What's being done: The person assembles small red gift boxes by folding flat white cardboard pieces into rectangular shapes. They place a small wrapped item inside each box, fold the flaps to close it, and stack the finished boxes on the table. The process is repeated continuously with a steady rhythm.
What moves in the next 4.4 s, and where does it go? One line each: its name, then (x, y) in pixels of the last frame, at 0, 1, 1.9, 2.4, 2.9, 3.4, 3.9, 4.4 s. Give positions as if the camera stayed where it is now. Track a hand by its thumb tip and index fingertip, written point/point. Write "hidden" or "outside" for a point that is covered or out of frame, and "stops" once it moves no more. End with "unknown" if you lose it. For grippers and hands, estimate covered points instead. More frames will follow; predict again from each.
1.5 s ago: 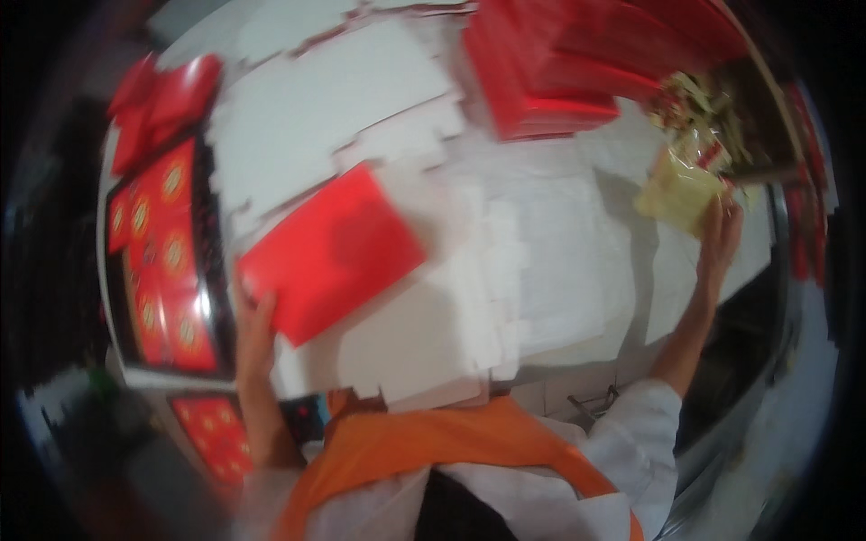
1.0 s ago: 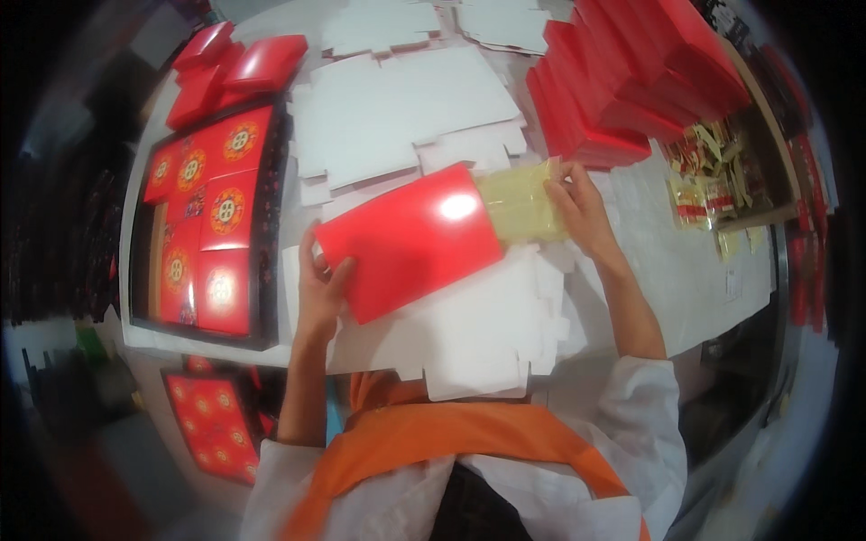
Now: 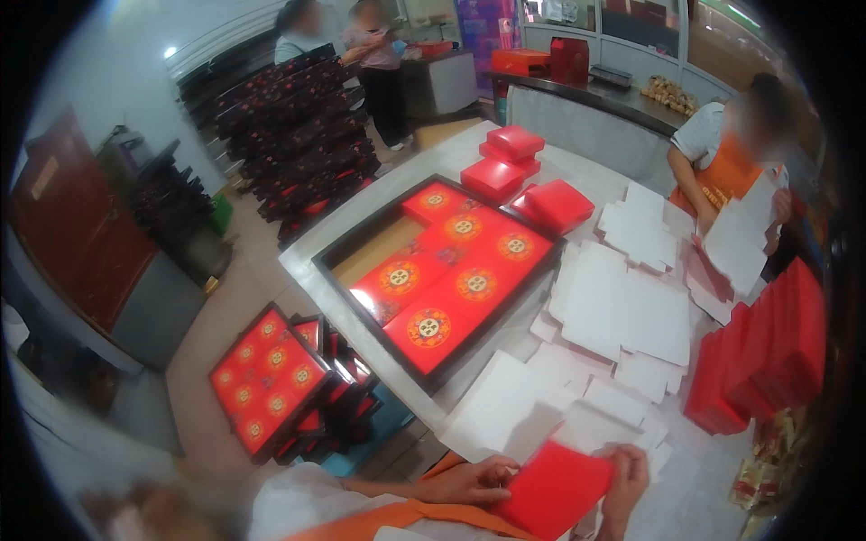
red gift box: (555, 490) (540, 483) (555, 473) (559, 475) (554, 478) (589, 423) (416, 230) (663, 316)
left hand: (508, 484)/(519, 457) (546, 441)/(550, 430) (541, 436)/(550, 433) (549, 439)/(552, 438) (540, 442)/(539, 442) (530, 457)/(538, 421) (387, 274)/(366, 252) (582, 356)/(573, 319)
right hand: (624, 455)/(620, 450) (600, 463)/(601, 458) (597, 464)/(590, 462) (597, 459)/(588, 456) (582, 474)/(578, 466) (674, 408)/(668, 401) (622, 368)/(618, 358) (636, 394)/(665, 365)

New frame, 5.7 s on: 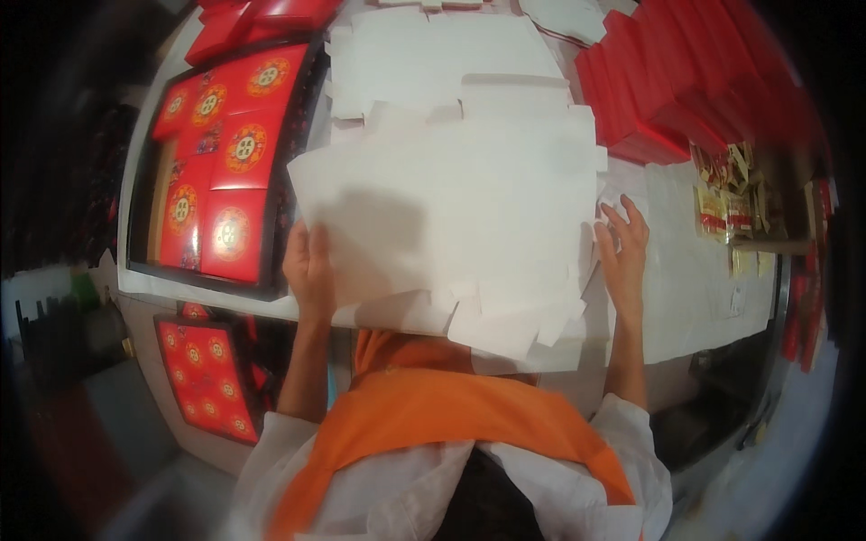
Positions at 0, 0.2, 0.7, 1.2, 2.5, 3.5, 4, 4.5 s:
red gift box with white inside: (447, 223) (447, 219) (498, 177) (479, 253) (473, 304) (474, 306) (466, 297) (444, 216)
left hand: (319, 226)/(320, 214) (306, 222)/(311, 209) (336, 228)/(340, 175) (444, 254)/(430, 221) (456, 278)/(443, 264) (465, 272)/(463, 263) (450, 255)/(451, 248) (431, 167)/(419, 148)
right hand: (600, 229)/(609, 207) (587, 197)/(600, 171) (611, 193)/(611, 163) (538, 253)/(519, 225) (494, 251)/(473, 253) (494, 269)/(472, 241) (500, 277)/(476, 239) (517, 275)/(514, 213)

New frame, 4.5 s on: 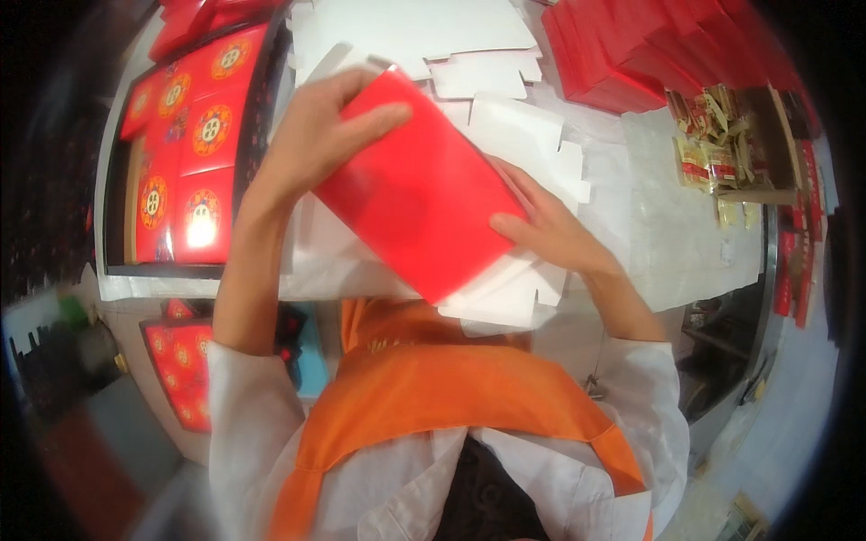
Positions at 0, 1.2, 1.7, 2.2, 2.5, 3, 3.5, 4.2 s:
red gift box with white inside: (419, 183) (382, 90) (377, 94) (381, 96) (379, 93) (449, 225) (441, 275) (439, 271)
left hand: (398, 113)/(385, 100) (434, 174)/(438, 156) (435, 183)/(441, 164) (441, 188)/(441, 163) (419, 180)/(417, 165) (336, 294)/(349, 302) (392, 223)/(379, 208) (399, 211)/(399, 204)
right hand: (499, 219)/(490, 159) (486, 147)/(471, 116) (475, 172)/(473, 125) (459, 192)/(463, 134) (493, 190)/(505, 130) (517, 202)/(542, 136) (500, 209)/(488, 201) (493, 199)/(485, 195)

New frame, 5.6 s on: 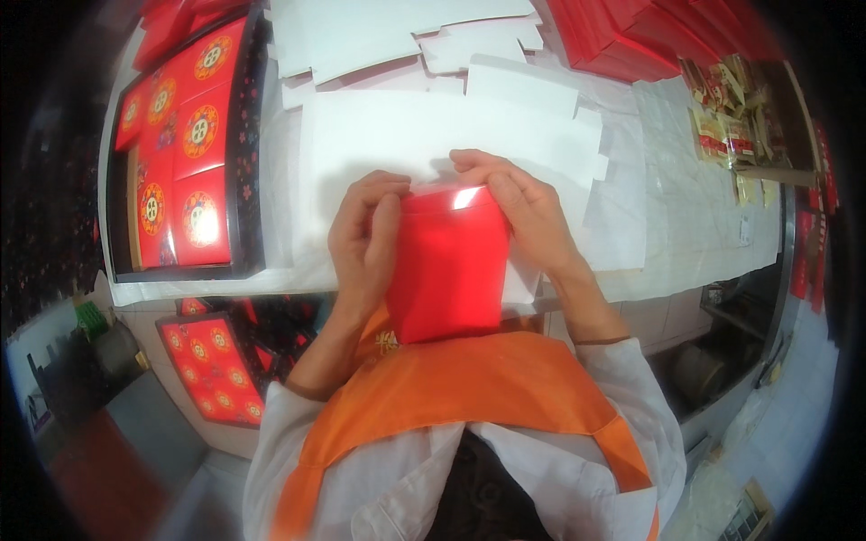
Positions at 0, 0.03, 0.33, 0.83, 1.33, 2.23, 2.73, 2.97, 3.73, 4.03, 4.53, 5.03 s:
red gift box with white inside: (449, 264) (448, 264) (445, 265) (423, 273) (421, 288) (435, 193) (401, 151) (386, 139) (381, 145) (380, 141) (426, 141) (433, 285)
gold wrapped packet: hidden hidden hidden hidden hidden hidden (705, 127) (708, 157) (535, 68) (511, 79) hidden hidden
left hand: (391, 198)/(402, 196) (390, 197)/(400, 196) (387, 195)/(400, 198) (429, 220)/(391, 165) (411, 206)/(409, 190) (372, 148)/(363, 115) (324, 150)/(303, 129) (305, 149)/(283, 130) (276, 188)/(236, 160) (273, 180)/(245, 159) (336, 192)/(301, 170) (396, 273)/(374, 219)
right hand: (493, 176)/(460, 182) (493, 176)/(459, 182) (496, 190)/(459, 193) (491, 192)/(462, 174) (490, 202)/(457, 200) (566, 140)/(537, 134) (693, 137)/(700, 124) (703, 163)/(713, 151) (564, 61)/(553, 31) (552, 86)/(543, 52) (532, 144)/(539, 98) (478, 207)/(476, 204)

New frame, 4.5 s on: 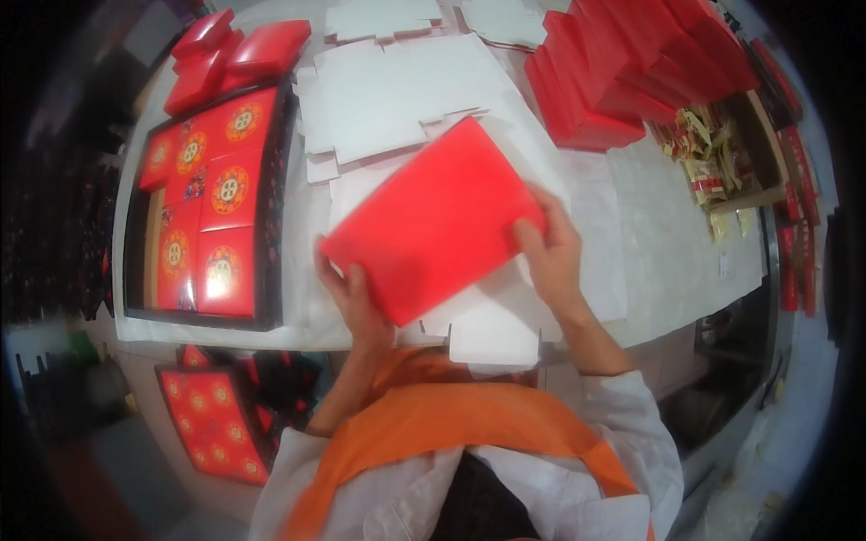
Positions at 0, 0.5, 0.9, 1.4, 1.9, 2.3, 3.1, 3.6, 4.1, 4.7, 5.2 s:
red gift box with white inside: (433, 220) (440, 339) (438, 335) (440, 333) (441, 334) (412, 296) (721, 38) (690, 29) (690, 29) hidden hidden
red gift box with white inside: (480, 300) (480, 300) (480, 300) (480, 300) (480, 300) (480, 300) (480, 300) (447, 274) (462, 252) (459, 289) (463, 296)
left hand: (356, 260)/(323, 239) (406, 332)/(388, 285) (393, 296)/(378, 287) (401, 284)/(401, 276) (399, 293)/(401, 294) (338, 264)/(331, 247) (391, 251)/(379, 224) (344, 275)/(324, 252) (406, 234)/(384, 162) (431, 265)/(417, 251) (438, 265)/(429, 257)
right hand: (517, 220)/(522, 181) (475, 274)/(473, 272) (493, 275)/(496, 269) (487, 266)/(479, 261) (490, 273)/(481, 280) (468, 343)/(476, 284) unknown

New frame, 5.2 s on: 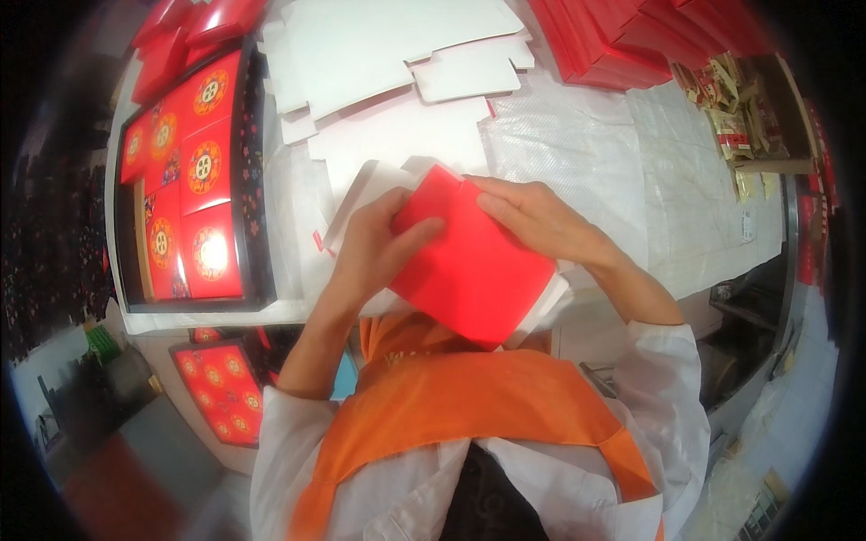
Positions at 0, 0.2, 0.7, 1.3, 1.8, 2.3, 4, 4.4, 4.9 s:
red gift box with white inside: (467, 257) (466, 261) (465, 273) (447, 246) (420, 82) (360, 121) (357, 120) (384, 115) (440, 264)
left hand: (436, 224)/(426, 214) (437, 228)/(426, 218) (440, 240)/(436, 232) (415, 203)/(411, 190) (443, 213)/(435, 179) (419, 185)/(404, 156) (412, 187)/(403, 155) (440, 219)/(431, 194) (359, 247)/(314, 199)
right hand: (489, 197)/(461, 184) (488, 209)/(465, 187) (485, 237)/(464, 204) (502, 250)/(473, 185) (479, 121)/(490, 78) (463, 158)/(448, 128) (456, 204)/(431, 163) (465, 190)/(469, 120) (499, 241)/(530, 161)

